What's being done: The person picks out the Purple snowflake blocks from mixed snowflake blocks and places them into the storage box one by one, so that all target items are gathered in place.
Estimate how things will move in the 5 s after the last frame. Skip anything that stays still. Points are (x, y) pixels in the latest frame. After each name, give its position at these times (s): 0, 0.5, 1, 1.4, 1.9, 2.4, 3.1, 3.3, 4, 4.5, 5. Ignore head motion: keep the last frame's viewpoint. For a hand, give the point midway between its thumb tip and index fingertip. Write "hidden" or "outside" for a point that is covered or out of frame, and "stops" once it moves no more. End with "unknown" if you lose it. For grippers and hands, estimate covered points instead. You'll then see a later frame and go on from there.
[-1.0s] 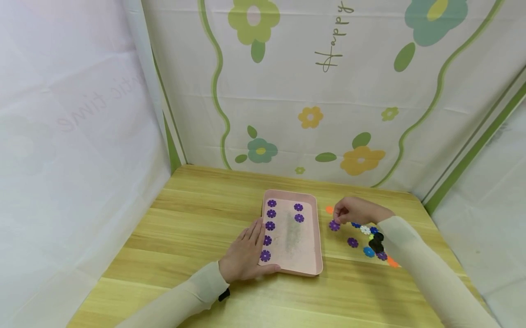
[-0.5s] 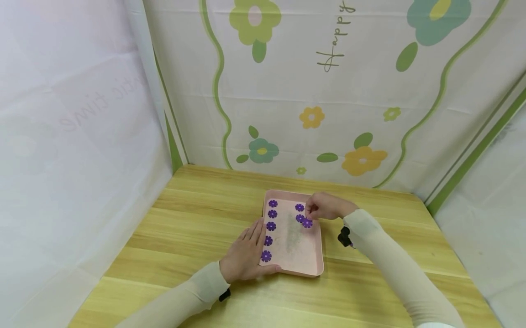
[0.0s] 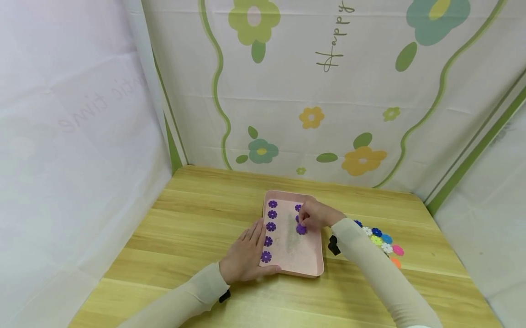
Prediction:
purple snowflake block: (383, 256) (383, 256) (383, 256) (383, 256) (383, 256) (383, 255) (382, 257) (382, 257) (368, 245) (325, 234) (303, 239)
right hand: (302, 226) (306, 224) (341, 230) (377, 250) (386, 258) (385, 260) (383, 263) (385, 263) (371, 244) (328, 231) (306, 235)

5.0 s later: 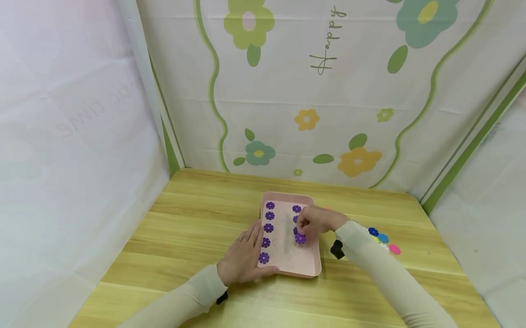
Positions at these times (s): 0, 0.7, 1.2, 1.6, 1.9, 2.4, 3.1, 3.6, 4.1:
purple snowflake block: (351, 243) (351, 243) (351, 243) (351, 243) (351, 243) (351, 242) (344, 240) (322, 240) (305, 250)
right hand: (303, 235) (299, 239) (326, 227) (348, 235) (354, 245) (353, 248) (349, 239) (325, 239) (307, 247)

